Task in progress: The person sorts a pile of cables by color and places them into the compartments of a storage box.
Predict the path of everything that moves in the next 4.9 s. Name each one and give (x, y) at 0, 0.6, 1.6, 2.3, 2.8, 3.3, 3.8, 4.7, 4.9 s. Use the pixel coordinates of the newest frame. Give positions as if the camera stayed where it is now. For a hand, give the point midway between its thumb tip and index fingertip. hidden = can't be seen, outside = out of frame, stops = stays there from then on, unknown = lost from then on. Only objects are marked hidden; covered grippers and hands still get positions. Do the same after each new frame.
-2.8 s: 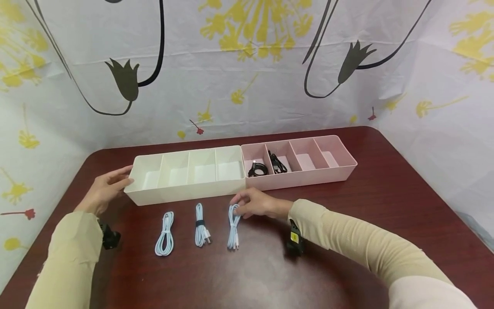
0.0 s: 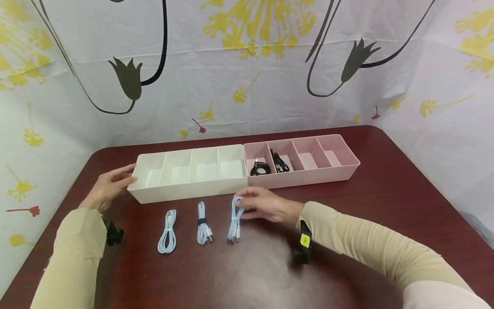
light blue coiled cable: (235, 219) (242, 212) (244, 186) (241, 168) (238, 161) (237, 151) (235, 152) (232, 155) (232, 156)
right hand: (240, 201) (245, 194) (247, 168) (242, 151) (239, 143) (239, 134) (236, 136) (234, 140) (233, 142)

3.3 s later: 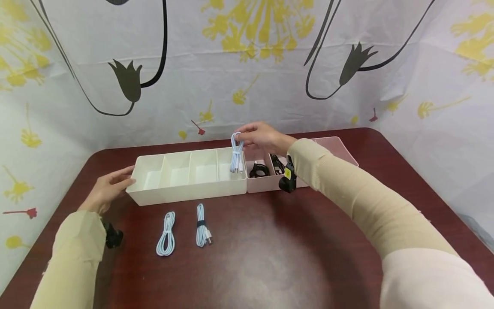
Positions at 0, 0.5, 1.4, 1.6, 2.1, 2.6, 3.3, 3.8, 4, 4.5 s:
light blue coiled cable: (236, 153) (234, 154) (231, 156) (231, 158) (227, 158) (232, 158) (228, 163) (225, 166) stops
right hand: (239, 136) (235, 138) (233, 142) (232, 144) (229, 144) (233, 144) (229, 150) (226, 155) stops

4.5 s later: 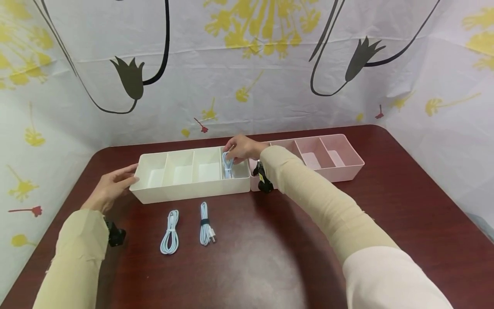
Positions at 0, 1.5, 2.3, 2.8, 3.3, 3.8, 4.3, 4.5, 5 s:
right hand: (229, 156) (229, 154) (231, 155) (228, 162) (226, 169) (221, 177) (215, 189) (211, 194) (208, 203)

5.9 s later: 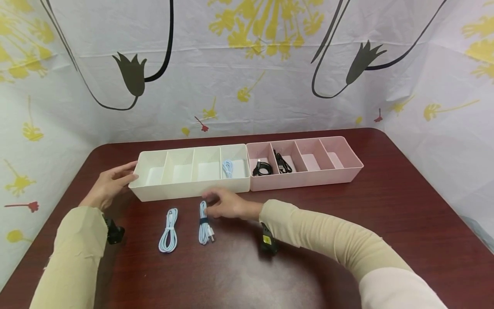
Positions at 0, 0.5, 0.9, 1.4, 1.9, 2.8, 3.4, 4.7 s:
light blue cable with dark strap: (205, 222) (205, 222) (204, 222) (204, 222) (206, 222) (210, 226) (214, 227) (217, 238)
right hand: (207, 205) (206, 208) (204, 209) (204, 210) (204, 211) (208, 213) (212, 213) (214, 224)

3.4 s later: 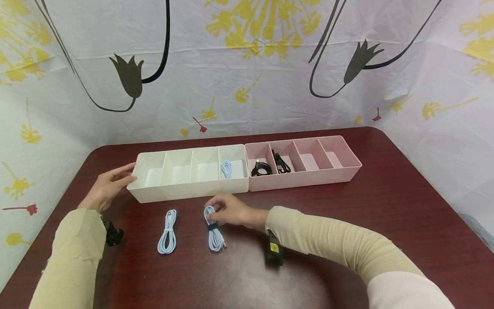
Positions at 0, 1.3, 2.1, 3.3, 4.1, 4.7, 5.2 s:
light blue cable with dark strap: (213, 227) (215, 239) (217, 233) (223, 225) (232, 212) (232, 198) (226, 195)
right hand: (211, 214) (213, 225) (215, 218) (221, 207) (230, 194) (231, 181) (224, 177)

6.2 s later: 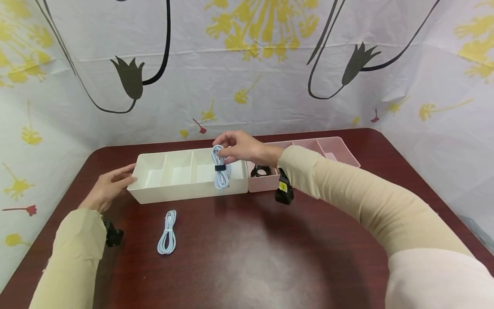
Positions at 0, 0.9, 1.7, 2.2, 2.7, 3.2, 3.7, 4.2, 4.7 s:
light blue cable with dark strap: (220, 167) (206, 155) (205, 158) (207, 161) (206, 163) (205, 166) (203, 166) (202, 168) (201, 171)
right hand: (219, 151) (206, 137) (204, 142) (206, 144) (205, 147) (204, 151) (203, 152) (202, 153) (200, 158)

